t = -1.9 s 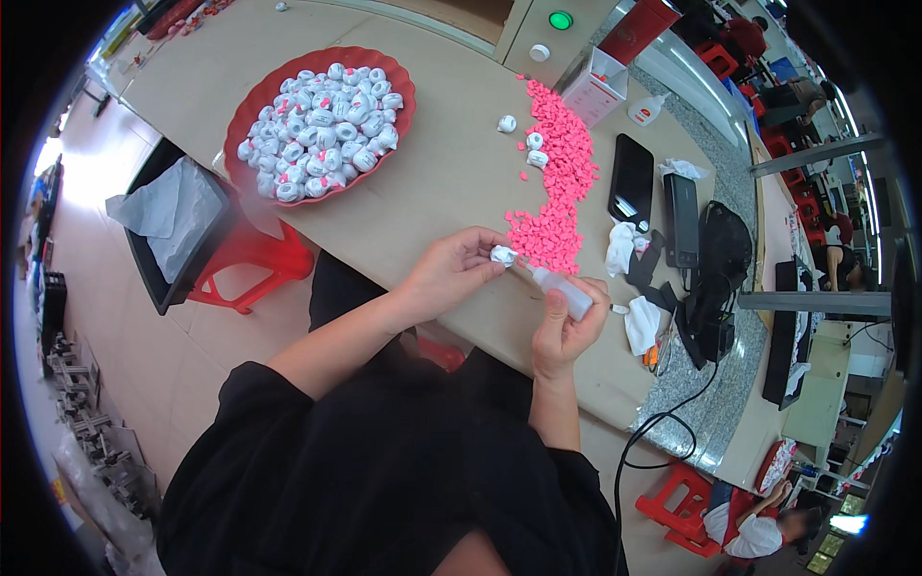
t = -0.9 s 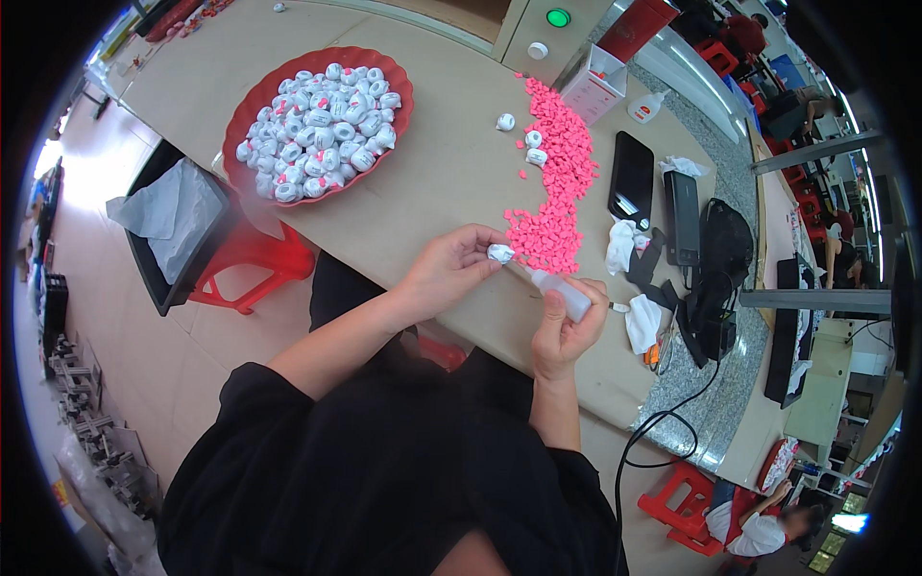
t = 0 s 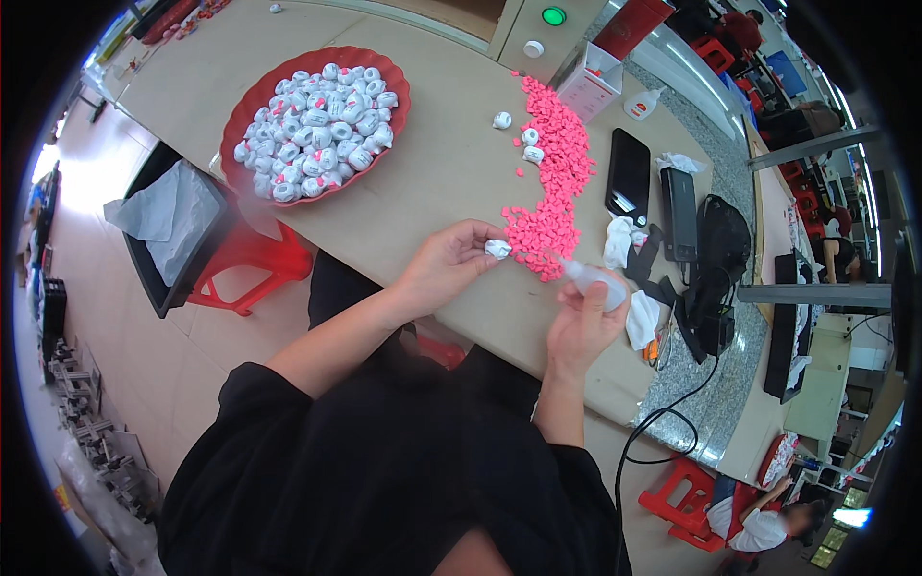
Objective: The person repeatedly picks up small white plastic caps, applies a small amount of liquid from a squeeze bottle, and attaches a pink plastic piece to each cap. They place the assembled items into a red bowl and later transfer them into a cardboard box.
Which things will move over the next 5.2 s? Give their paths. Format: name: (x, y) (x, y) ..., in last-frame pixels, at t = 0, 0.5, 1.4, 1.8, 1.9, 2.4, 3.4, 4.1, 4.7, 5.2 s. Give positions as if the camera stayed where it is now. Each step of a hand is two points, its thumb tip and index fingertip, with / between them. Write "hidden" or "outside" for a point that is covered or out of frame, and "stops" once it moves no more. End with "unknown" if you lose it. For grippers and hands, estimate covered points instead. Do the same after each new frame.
translucent squeeze bottle: (596, 284) (606, 296) (583, 292) (580, 290) (584, 290) (547, 282) (539, 280) (530, 292) (551, 278) (532, 290)
tiny pink plastic piece: hidden hidden hidden (557, 274) (558, 274) (506, 268) (504, 262) (502, 269) (513, 260) (502, 264)
right hand: (590, 282)/(601, 274) (586, 298)/(607, 282) (568, 286)/(572, 278) (564, 282)/(571, 276) (562, 282)/(571, 277) (512, 273)/(522, 268) (509, 265)/(512, 256) (505, 275)/(510, 268) (521, 263)/(518, 257) (507, 272)/(510, 263)

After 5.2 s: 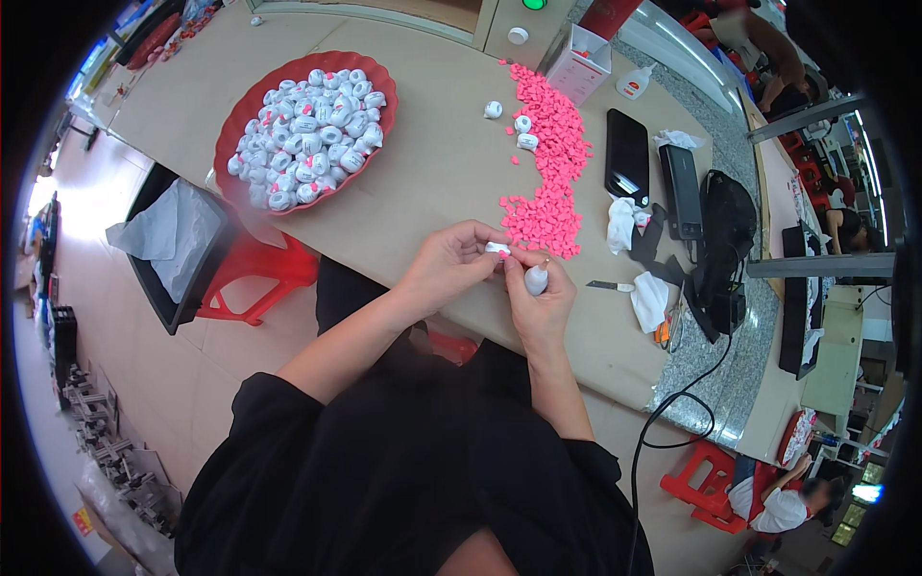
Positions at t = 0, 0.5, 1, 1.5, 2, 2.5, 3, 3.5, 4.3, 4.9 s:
translucent squeeze bottle: (536, 279) (522, 286) (547, 271) (540, 272) (547, 272) (531, 263) (597, 262) (568, 279) stops
small white plastic cap: (497, 249) (493, 249) (502, 249) (499, 247) (418, 178) hidden hidden hidden hidden hidden
small white plastic cap: (493, 109) (493, 109) (493, 109) (493, 109) (493, 109) (498, 108) (492, 235) stops
tiny pink plastic piece: (504, 255) (498, 258) (508, 248) (506, 249) (430, 181) hidden hidden hidden hidden hidden
left hand: (497, 254)/(507, 243) (494, 256)/(507, 242) (497, 244)/(508, 241) (503, 254)/(513, 240) (425, 187)/(426, 170) (495, 119)/(499, 101) (494, 248)/(496, 221) (495, 251)/(499, 227) stops
right hand: (510, 263)/(512, 253) (506, 266)/(509, 255) (514, 254)/(516, 248) (510, 256)/(512, 252) (520, 259)/(531, 245) (534, 260)/(536, 239) (590, 265)/(604, 249) (557, 277)/(572, 262) (548, 277)/(565, 263) (548, 273)/(565, 261)

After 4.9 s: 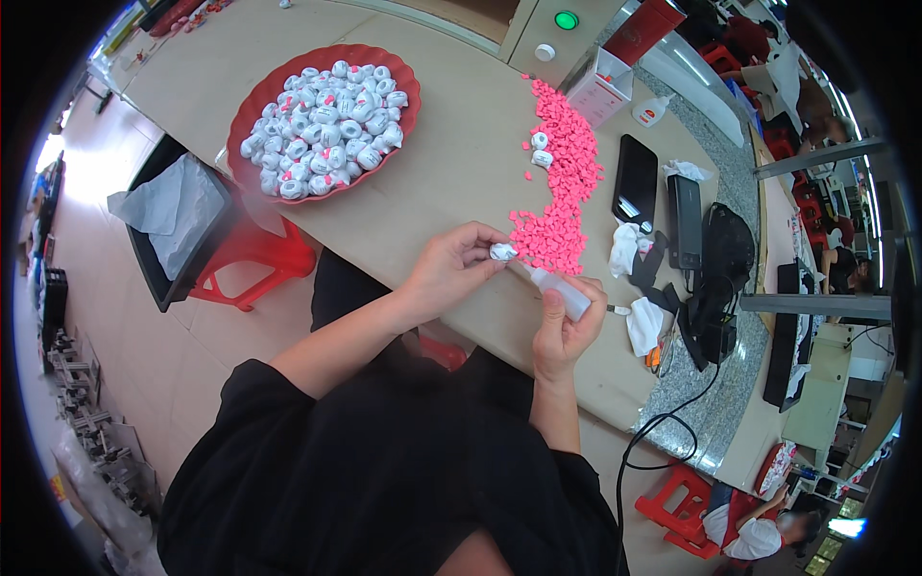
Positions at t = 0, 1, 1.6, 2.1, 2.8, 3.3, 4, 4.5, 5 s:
translucent squeeze bottle: (565, 295) (560, 296) (557, 298) (561, 297) (558, 298) (605, 292) (571, 307) (581, 291) (567, 305)
tiny pink plastic piece: hidden hidden hidden hidden hidden hidden (549, 282) (553, 268) (525, 279)
right hand: (550, 290)/(568, 280) (544, 291)/(566, 282) (542, 293)/(563, 284) (545, 293)/(565, 284) (546, 290)/(568, 282) (587, 292)/(617, 279) (557, 295)/(558, 285) (558, 275)/(562, 271) (532, 284)/(537, 271)

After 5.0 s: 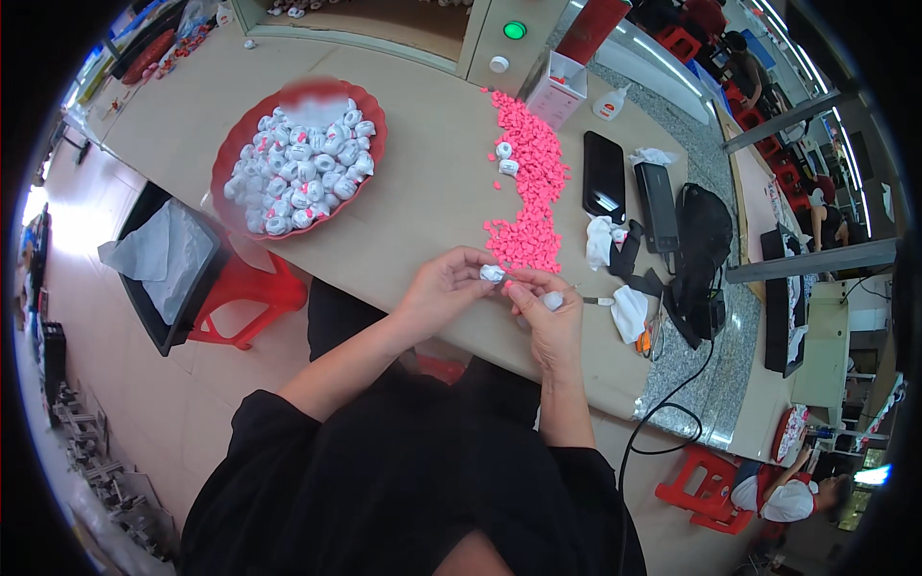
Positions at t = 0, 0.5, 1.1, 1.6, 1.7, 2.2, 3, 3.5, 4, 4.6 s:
translucent squeeze bottle: (549, 302) (540, 301) (534, 299) (517, 310) (517, 310) (528, 303) (522, 295) (552, 284) (568, 280) (544, 300)
small white plastic cap: (509, 167) (509, 167) (509, 167) (509, 167) (509, 167) (509, 167) (509, 167) (506, 164) (479, 267) (477, 268)
left hand: (489, 283)/(494, 262) (489, 291)/(503, 272) (488, 281)/(499, 263) (487, 280)/(497, 266) (488, 280)/(497, 265) (491, 273)/(497, 264) (414, 164)/(415, 142) (513, 177)/(511, 173) (483, 271)/(492, 256) (477, 282)/(482, 261)
right hand: (512, 288)/(515, 274) (503, 291)/(511, 281) (501, 282)/(502, 273) (500, 289)/(503, 278) (501, 287)/(503, 277) (501, 283)/(501, 272) (526, 279)/(526, 270) (543, 284)/(556, 263) (562, 280)/(570, 265) (530, 300)/(549, 288)

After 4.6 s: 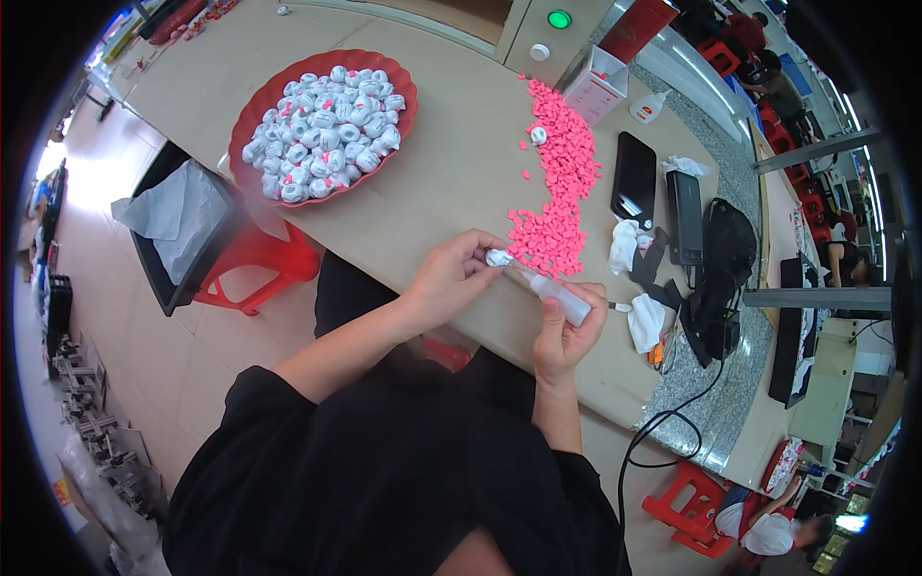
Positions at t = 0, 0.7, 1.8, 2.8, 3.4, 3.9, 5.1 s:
translucent squeeze bottle: (563, 300) (559, 298) (554, 300) (556, 300) (612, 288) (596, 298) (564, 296)
right hand: (549, 298)/(569, 288) (543, 296)/(565, 286) (536, 296)/(563, 287) (539, 297)/(562, 289) (603, 289)/(614, 281) (582, 293)/(596, 279) (528, 288)/(537, 278)

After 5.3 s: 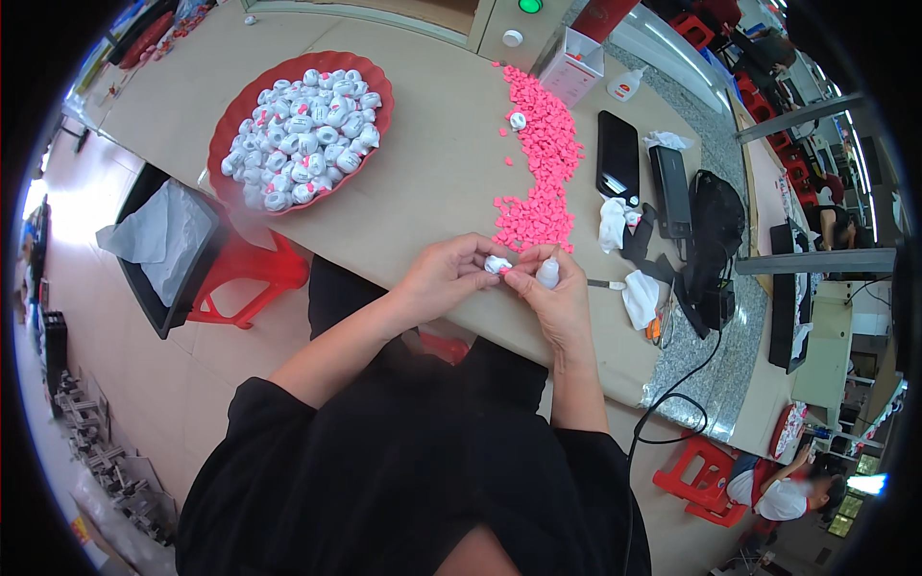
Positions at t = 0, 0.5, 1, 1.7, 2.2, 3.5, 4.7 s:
translucent squeeze bottle: (547, 274) (544, 272) (530, 277) (541, 264) (534, 275) (527, 269) (562, 278)
small white plastic cap: (517, 120) (517, 120) (517, 120) (517, 120) (517, 120) (517, 120) (487, 240)
tiny pink plastic piece: (503, 271) (500, 270) (493, 258) (503, 248) (502, 255) hidden hidden
left hand: (494, 276)/(503, 257) (489, 276)/(501, 258) (491, 254)/(496, 245) (493, 248)/(498, 245) (495, 254)/(505, 244) (488, 130)/(512, 109) (488, 250)/(495, 230)
right hand: (510, 273)/(519, 259) (506, 268)/(509, 260) (499, 263)/(502, 253) (511, 255)/(508, 252) (506, 260)/(508, 247) (527, 258)/(530, 244) (547, 277)/(564, 264)

